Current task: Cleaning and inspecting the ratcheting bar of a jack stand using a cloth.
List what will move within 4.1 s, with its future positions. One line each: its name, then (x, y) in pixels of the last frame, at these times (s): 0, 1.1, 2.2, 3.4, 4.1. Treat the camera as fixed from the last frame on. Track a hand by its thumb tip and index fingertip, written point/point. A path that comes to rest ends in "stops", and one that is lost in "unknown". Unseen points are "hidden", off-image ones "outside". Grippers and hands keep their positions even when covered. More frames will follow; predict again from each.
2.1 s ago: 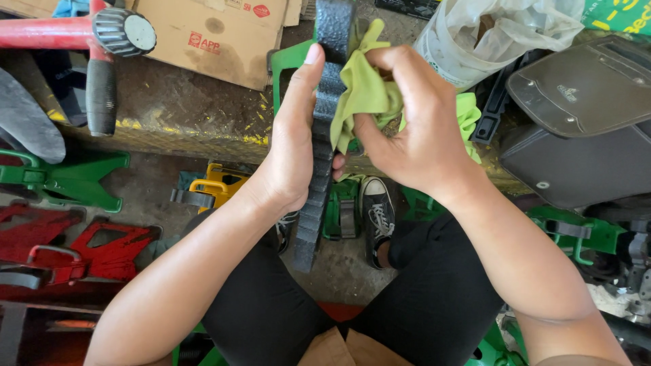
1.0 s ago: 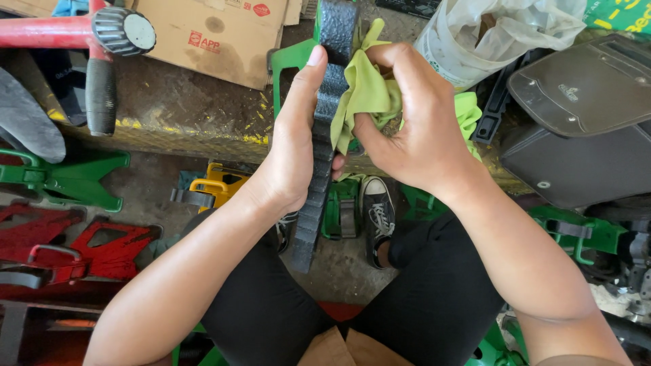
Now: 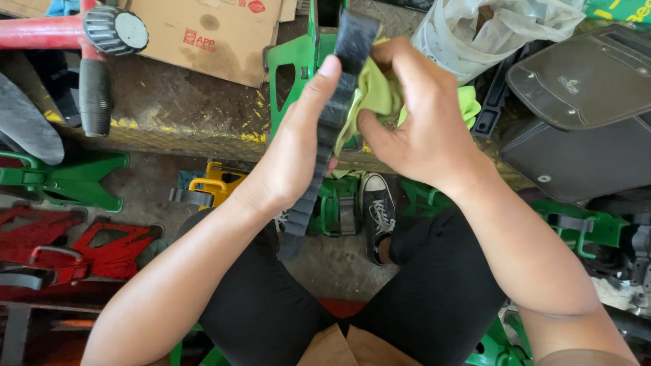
black toothed ratchet bar: (328, 130) (299, 113) (231, 100) (224, 109) (190, 92)
lime green cloth: (372, 89) (321, 172) (375, 188) (362, 219) (437, 24)
left hand: (329, 64)/(360, 102) (254, 39)/(321, 101) (142, 60)/(211, 66) (107, 60)/(195, 58) (103, 21)/(195, 62)
right hand: (361, 108)/(376, 70) (334, 189)/(324, 158) (408, 214)/(368, 181) (359, 186)/(343, 202) outside

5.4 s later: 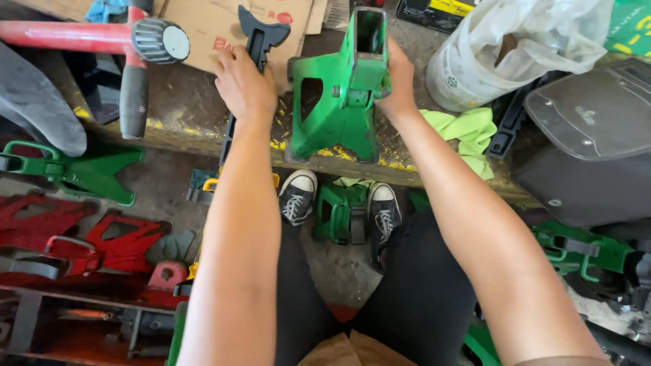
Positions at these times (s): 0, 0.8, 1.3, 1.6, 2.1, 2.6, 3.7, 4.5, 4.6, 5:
lime green cloth: (386, 81) (376, 70) (372, 56) (372, 43) (376, 102) (377, 138) (369, 99) (385, 5) (384, 7) (380, 0)
green jack stand base: (341, 97) (345, 96) (343, 92) (350, 94) (355, 94) (359, 93) (360, 93) (359, 94) (358, 95) (364, 90)
left hand: (268, 68)/(238, 53) (308, 12)/(308, 3) (324, 26)/(348, 37) (353, 70)/(349, 25) (373, 88)/(353, 40) (375, 86)/(351, 38) (354, 57)/(350, 31) (364, 62)/(345, 10) (366, 60)/(353, 9) (370, 48)/outside
right hand: (357, 62)/(371, 33) (365, 69)/(360, 41) (371, 72)/(361, 44) (369, 64)/(364, 30) (376, 107)/(377, 94) (373, 146)/(381, 131) (372, 84)/(363, 76) (375, 14)/outside (374, 18)/outside (374, 15)/outside

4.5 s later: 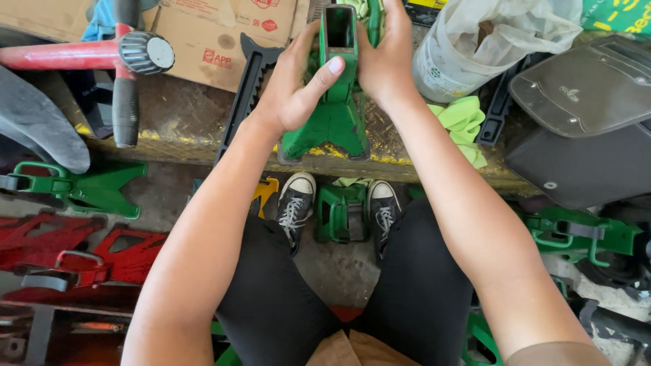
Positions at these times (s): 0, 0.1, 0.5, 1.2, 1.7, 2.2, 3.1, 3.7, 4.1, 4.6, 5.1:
lime green cloth: (361, 10) (359, 13) (352, 7) (364, 8) (353, 47) (352, 51) (365, 27) outside (374, 2) (351, 0) (348, 3)
left hand: (342, 67)/(322, 18) (344, 65)/(330, 17) (345, 53)/outside (345, 51)/outside (345, 61)/outside (345, 61)/(328, 1) (343, 57)/(326, 0) (341, 57)/outside (340, 58)/outside (336, 57)/(318, 5) (336, 57)/(321, 4)
right hand: (353, 20)/outside (351, 24)/outside (348, 22)/outside (355, 9)/outside (346, 9)/(333, 16) (348, 18)/(343, 16) (347, 35)/outside (363, 15)/(360, 0) (366, 4)/outside (351, 18)/outside (369, 32)/outside

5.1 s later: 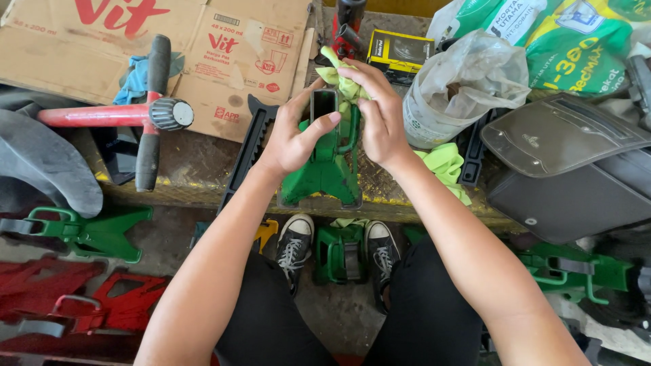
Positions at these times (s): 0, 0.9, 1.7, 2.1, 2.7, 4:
lime green cloth: (344, 79) (349, 85) (352, 91) (351, 93) stops
left hand: (335, 119)/(322, 78) (338, 119)/(324, 82) (340, 118)/(334, 91) (341, 118)/(324, 84) (342, 118)/(329, 79) (340, 117)/(330, 80)
right hand: (362, 100)/(340, 71) (349, 98)/(345, 73) (342, 97)/(339, 88) (343, 98)/(341, 90) (344, 101)/(342, 91) (343, 106)/(353, 91)

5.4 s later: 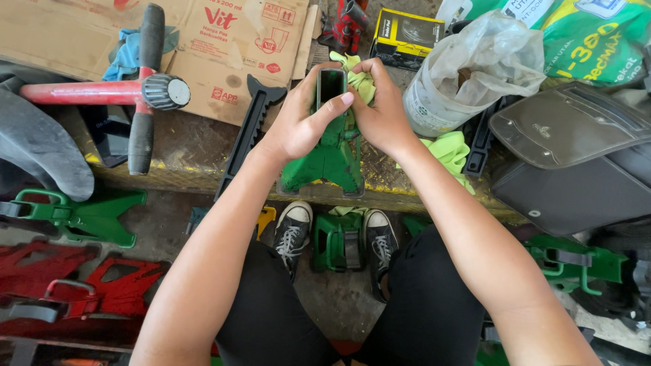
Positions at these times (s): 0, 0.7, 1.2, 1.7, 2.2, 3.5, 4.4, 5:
lime green cloth: (358, 79) (366, 100) (365, 94) (355, 94) (353, 92) hidden (352, 99) (351, 96)
right hand: (348, 89)/(357, 73) (356, 83)/(359, 85) (376, 63)/(354, 77) (345, 100)/(346, 84) (340, 104)/(355, 85) (341, 95)/(336, 87) (346, 100)/(345, 96) (350, 112)/(345, 89)

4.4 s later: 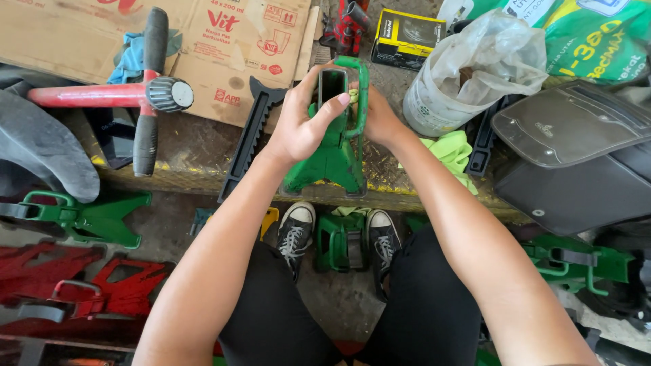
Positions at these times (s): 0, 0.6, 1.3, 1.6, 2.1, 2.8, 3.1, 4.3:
right hand: (347, 100)/(346, 95) (351, 112)/(346, 89) (348, 108)/(344, 73) (345, 108)/(344, 76) (348, 109)/(344, 75) (348, 109)/(345, 75) (346, 110)/(343, 76) (349, 102)/(347, 81)

